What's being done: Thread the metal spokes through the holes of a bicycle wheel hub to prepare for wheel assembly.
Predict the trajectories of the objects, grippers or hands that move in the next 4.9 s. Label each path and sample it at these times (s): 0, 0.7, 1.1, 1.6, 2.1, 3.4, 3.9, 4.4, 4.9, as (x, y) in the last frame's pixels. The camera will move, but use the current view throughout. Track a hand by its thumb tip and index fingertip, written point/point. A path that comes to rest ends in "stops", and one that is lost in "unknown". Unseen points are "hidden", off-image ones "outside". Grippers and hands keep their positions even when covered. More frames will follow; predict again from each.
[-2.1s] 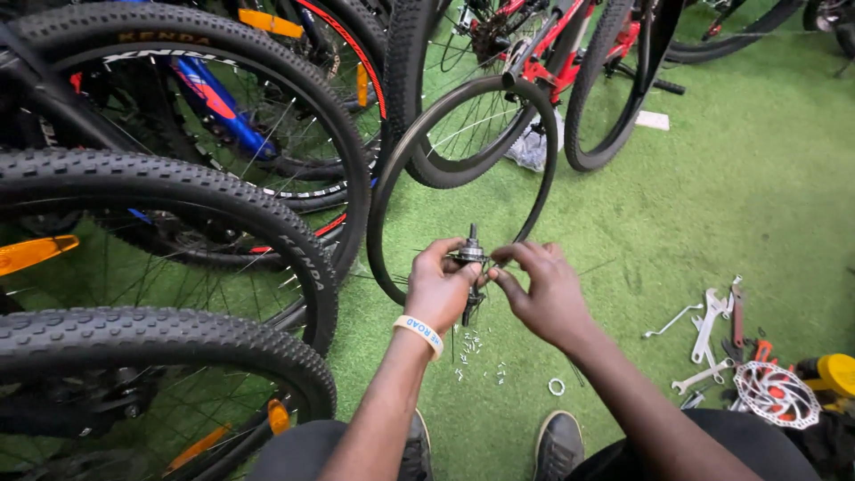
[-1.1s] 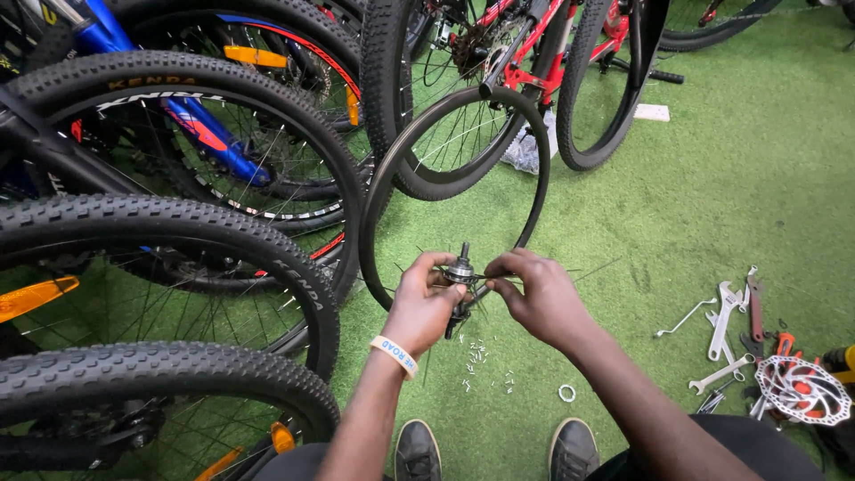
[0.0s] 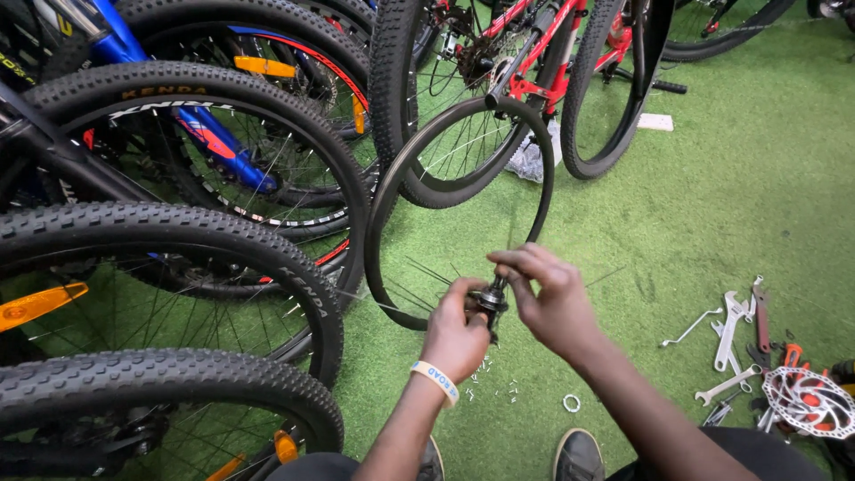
black and silver wheel hub: (490, 303) (465, 292) (427, 282) (448, 287) (460, 294) (434, 278) (448, 288) (485, 312) (483, 305)
thin black spoke: hidden hidden hidden hidden hidden (463, 278) (484, 307) (522, 336) (461, 262)
left hand: (483, 318)/(488, 288) (467, 299)/(454, 273) (423, 280)/(408, 264) (441, 281)/(437, 264) (449, 292)/(453, 272) (428, 277)/(411, 253) (456, 283)/(438, 264) (500, 308)/(497, 293) (500, 322)/(482, 280)
right hand: (497, 270)/(484, 260) (473, 302)/(476, 284) (530, 355)/(533, 351) (498, 294)/(486, 282) (493, 287)/(495, 282) (474, 298)/(482, 301) (469, 306)/(467, 299) (505, 295)/(493, 291) (492, 302)/(493, 295)

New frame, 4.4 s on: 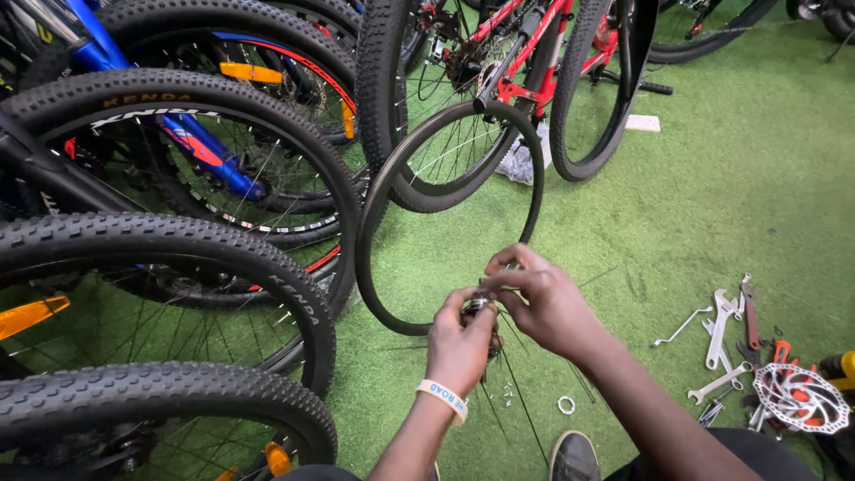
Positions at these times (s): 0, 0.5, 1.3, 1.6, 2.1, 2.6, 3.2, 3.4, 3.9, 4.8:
black and silver wheel hub: (478, 314) (476, 307) (466, 306) (466, 301) (466, 293) (429, 283) (434, 285) (435, 292) (484, 324) (469, 321)
thin black spoke: (514, 337) (453, 264) (593, 257) (615, 335) (596, 350) hidden hidden hidden hidden hidden
thin black spoke: hidden hidden hidden hidden hidden (453, 308) (436, 282) (440, 293) (503, 285) (603, 327)
left hand: (492, 310)/(489, 295) (493, 324)/(474, 282) (487, 320)/(465, 292) (485, 313)/(464, 287) (486, 307)/(468, 282) (442, 283)/(418, 264) (451, 282)/(433, 262) (449, 292)/(432, 267) (502, 335)/(488, 310) (484, 329)/(470, 309)
right hand: (498, 297)/(485, 293) (484, 303)/(485, 296) (588, 253)/(594, 265) (617, 337)/(617, 346) (602, 321)/(609, 312) (454, 317)/(453, 305) (462, 312)/(461, 304) (460, 313)/(460, 316) (517, 230)/(515, 247) (618, 331)/(631, 321)

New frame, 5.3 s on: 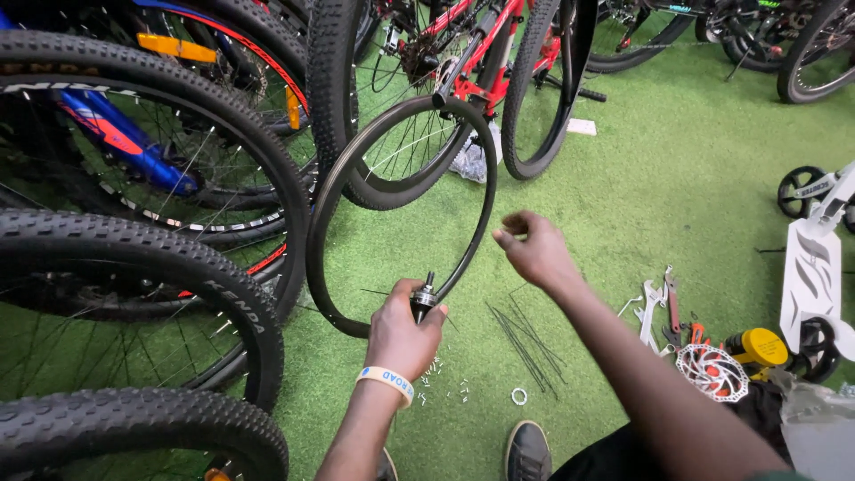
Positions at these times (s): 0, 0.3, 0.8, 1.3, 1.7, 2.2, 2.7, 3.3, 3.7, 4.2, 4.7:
black and silver wheel hub: (423, 301) (416, 290) (380, 282) (372, 275) (368, 273) (391, 281) (416, 299) (432, 317) (411, 303) (421, 313) (416, 317)
thin black spoke: hidden hidden (407, 275) (408, 294) (412, 285) (406, 269) (435, 313) (471, 269) (476, 271) (478, 287) (509, 286)
left hand: (440, 310)/(422, 290) (434, 298)/(416, 274) (383, 280)/(377, 260) (371, 276)/(361, 253) (372, 274)/(357, 245) (401, 276)/(398, 261) (432, 299)/(428, 288) (454, 332)/(439, 304) (436, 321)/(419, 291) (446, 328)/(425, 298) (444, 332)/(421, 308)
right hand: (494, 235)/(502, 225) (455, 280)/(453, 270) (406, 286)/(394, 257) (404, 296)/(407, 293) (413, 297)/(411, 298) (410, 298)/(407, 279) (430, 277)/(418, 268) (489, 211)/(485, 206) (513, 231)/(502, 232) (503, 271)/(504, 273) (530, 282)/(529, 282)

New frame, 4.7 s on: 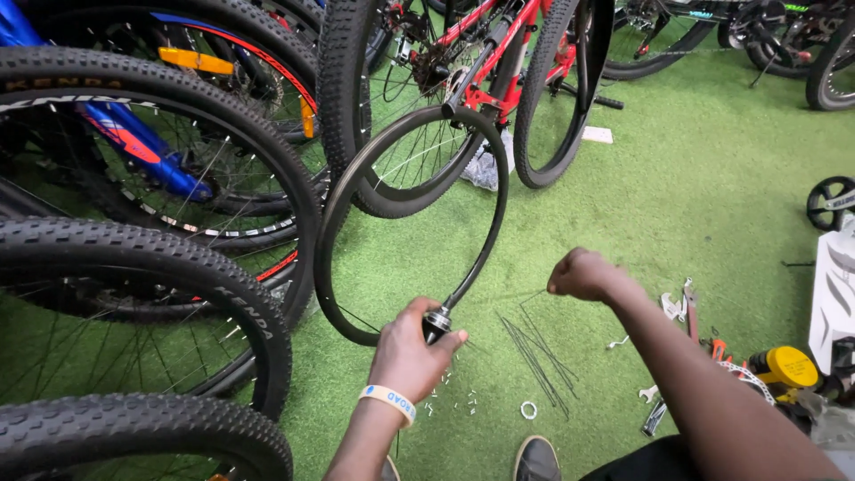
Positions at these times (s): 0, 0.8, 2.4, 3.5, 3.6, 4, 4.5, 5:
black and silver wheel hub: (436, 323) (426, 318) (412, 289) hidden hidden hidden (372, 384) (370, 297)
thin black spoke: (528, 294) (545, 319) (532, 283) stops
thin black spoke: (536, 297) (536, 297) (536, 297) (527, 242) (528, 232) (562, 211) (502, 279) (598, 291)
left hand: (463, 339)/(440, 314) (454, 330)/(435, 311) (440, 294)/(429, 280) unknown
right hand: (549, 290)/(549, 290) (567, 334)/(575, 322) (489, 245)/(493, 245) (526, 272)/(516, 267) (533, 270)/(523, 260) (572, 235)/(560, 234) (490, 300)/(493, 303) (531, 260)/(532, 259)

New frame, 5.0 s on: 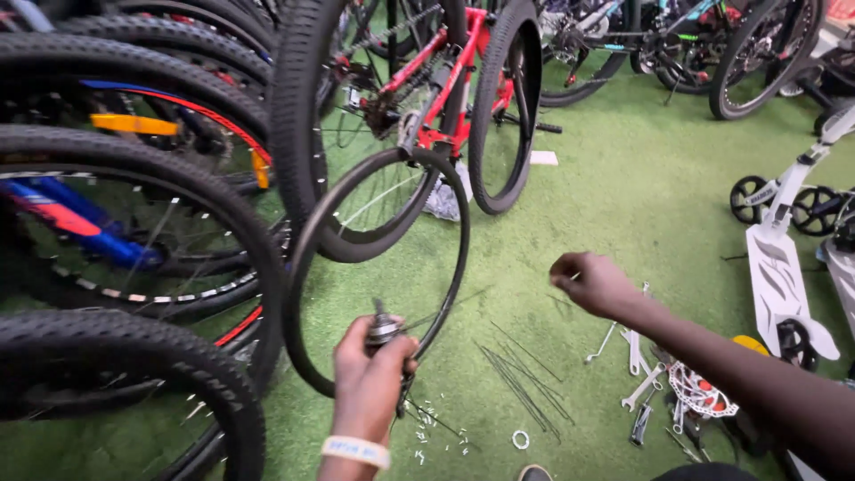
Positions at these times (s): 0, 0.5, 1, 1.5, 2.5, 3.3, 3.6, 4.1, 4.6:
black and silver wheel hub: (385, 334) (423, 330) (419, 337) (421, 336) (412, 323) (465, 341) (452, 341) (434, 328) (419, 328)
thin black spoke: hidden hidden (455, 330) (454, 323) (439, 298) (462, 306) (435, 286) (421, 310) (477, 361)
left hand: (414, 342)/(405, 326) (420, 322)/(432, 303) (414, 329)/(436, 307) (411, 329)/(436, 307) (410, 321)/(419, 296) (468, 344)/(474, 321) (463, 330)/(466, 308) (437, 318)/(429, 296) (410, 314)/(408, 300)
right hand: (548, 282)/(549, 281) (463, 315)/(462, 303) (444, 335)/(446, 321) (446, 335)/(443, 327) (456, 318)/(456, 301) (478, 301)/(468, 296) (466, 318)/(445, 305) (456, 348)/(457, 345) (496, 387)/(501, 384)

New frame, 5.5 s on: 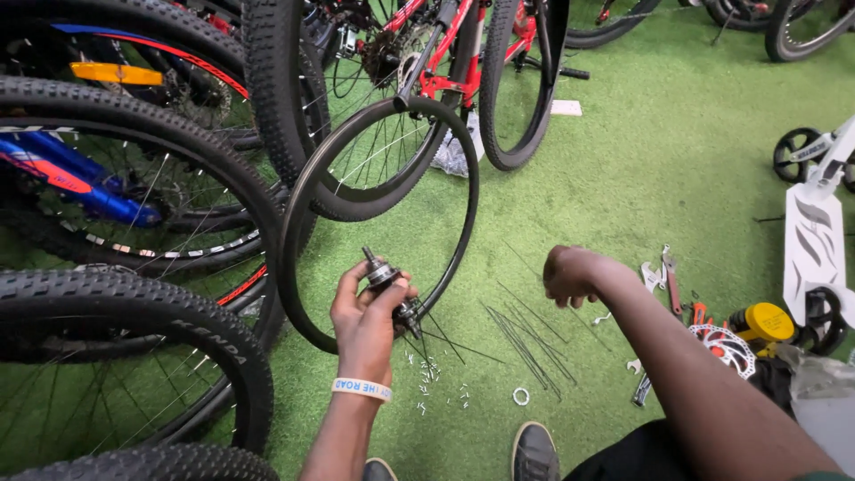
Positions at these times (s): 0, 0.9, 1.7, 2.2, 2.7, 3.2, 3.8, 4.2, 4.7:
black and silver wheel hub: (390, 289) (381, 289) (382, 294) (405, 294) (432, 313) (419, 316) (419, 309) (401, 297) (395, 286)
thin black spoke: (537, 274) (519, 300) (519, 300) (519, 300) hidden hidden hidden hidden hidden
thin black spoke: hidden (421, 292) (413, 296) (433, 320) (462, 290) (461, 299) (519, 250) (534, 268) hidden
left hand: (404, 282)/(379, 260) (365, 278)/(368, 255) (402, 288)/(373, 260) (432, 302)/(412, 279) (435, 330)/(436, 302) (422, 332)/(419, 306) (431, 326)/(428, 300) (419, 310)/(404, 281) (414, 295)/(400, 266)
right hand: (549, 296)/(552, 286) (426, 302)/(417, 282) (411, 302)/(408, 283) (413, 288)/(417, 284) (483, 257)/(444, 256) (484, 277)/(494, 278) (545, 269)/(544, 267) (560, 281)/(562, 281) (441, 288)/(429, 272)

